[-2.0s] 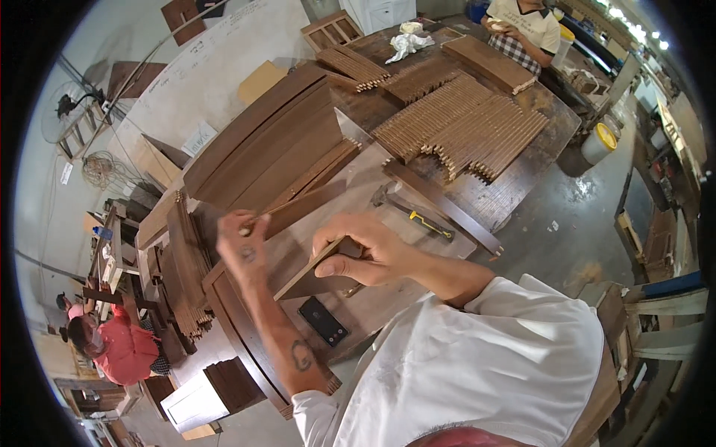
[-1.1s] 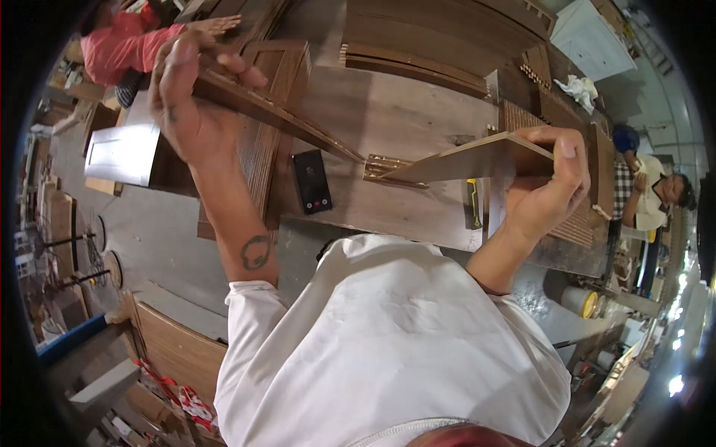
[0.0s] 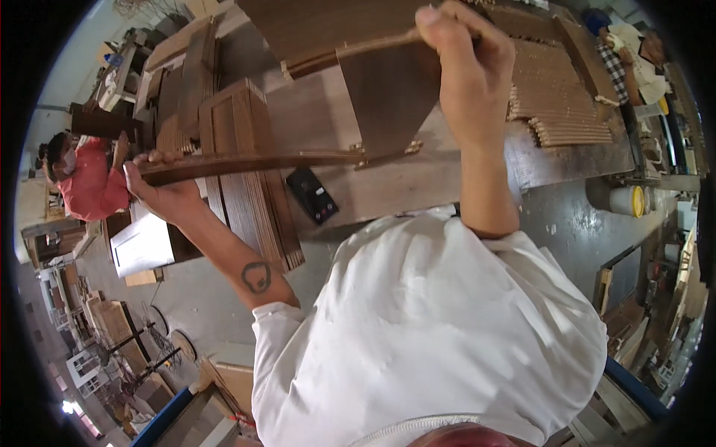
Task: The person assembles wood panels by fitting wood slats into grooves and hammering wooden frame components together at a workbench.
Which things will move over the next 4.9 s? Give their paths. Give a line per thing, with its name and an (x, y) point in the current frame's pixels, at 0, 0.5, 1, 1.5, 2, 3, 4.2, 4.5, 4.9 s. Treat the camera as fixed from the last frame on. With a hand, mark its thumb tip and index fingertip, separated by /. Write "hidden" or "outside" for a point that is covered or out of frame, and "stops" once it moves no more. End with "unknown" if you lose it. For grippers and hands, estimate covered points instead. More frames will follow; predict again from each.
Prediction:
dark brown wooden panel with short end rail: (389, 92) (388, 89) (384, 77) (387, 75) (381, 71) (392, 66) (400, 62) (385, 52) (426, 99)
long grooved wooden rail with dowels: (246, 162) (238, 159) (242, 153) (238, 138) (239, 137) (258, 119) (351, 80) (328, 68) (393, 119)
left hand: (124, 167)/(139, 161) (127, 154)/(144, 150) (126, 142)/(143, 137) (132, 120)/(146, 112) (137, 112)/(149, 106) (157, 95)/(179, 82) outside (282, 9)/(262, 25) (210, 73)/(182, 78)
right hand: (426, 15)/(432, 46) (425, 3)/(445, 40) outside/(450, 34) outside outside/(426, 0) outside outside/(423, 17) (385, 11)/(397, 35) (379, 52)/(389, 56)

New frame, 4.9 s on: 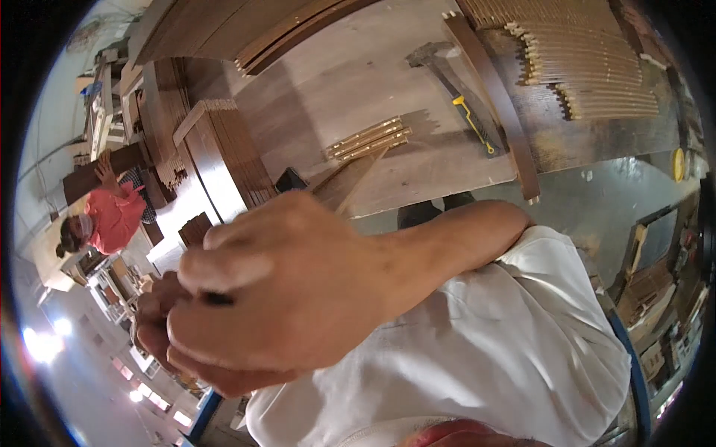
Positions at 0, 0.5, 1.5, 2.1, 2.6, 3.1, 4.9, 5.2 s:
dark brown wooden panel with short end rail: (349, 188) (280, 309) (267, 225) (257, 261) (245, 261) (261, 269) (264, 181) (258, 230)
long grooved wooden rail with dowels: (328, 190) (215, 300) (241, 254) (226, 272) (226, 274) (235, 284) (229, 226) (242, 267)
hammer with yellow and black handle: (456, 98) (456, 98) (446, 76) hidden outside outside (444, 122) (462, 149)
left hand: (144, 327)/(130, 308) (151, 332)/(124, 279) (190, 212)/(159, 188) (207, 245)/(170, 215) (211, 255)/(178, 213) (210, 259)/(173, 232) (252, 212)/(221, 190) (178, 267)/(156, 234)
right hand: (209, 341)/(224, 302) (207, 319)/(242, 294) (448, 89)/(458, 68) unknown

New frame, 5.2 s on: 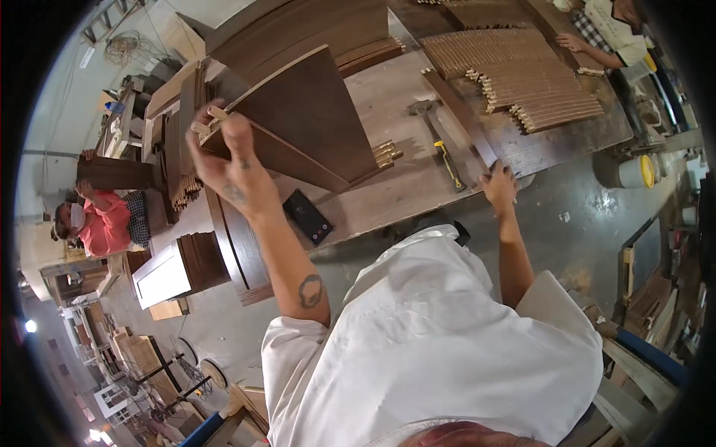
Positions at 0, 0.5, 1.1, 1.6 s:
dark brown wooden panel with short end rail: (310, 115) (318, 123) (321, 130) (311, 120)
long grooved wooden rail with dowels: (280, 156) (287, 158) (288, 169) (291, 158)
long grooved wooden rail with dowels: (467, 121) (497, 132) (535, 112) (456, 100)
left hand: (242, 114)/(222, 111) (219, 96)/(221, 102) (221, 113)/(228, 113) (211, 92)/(222, 93)
right hand: (482, 174)/(497, 159) (523, 183)/(534, 175) (577, 98)/(564, 74) (533, 9)/(508, 14)

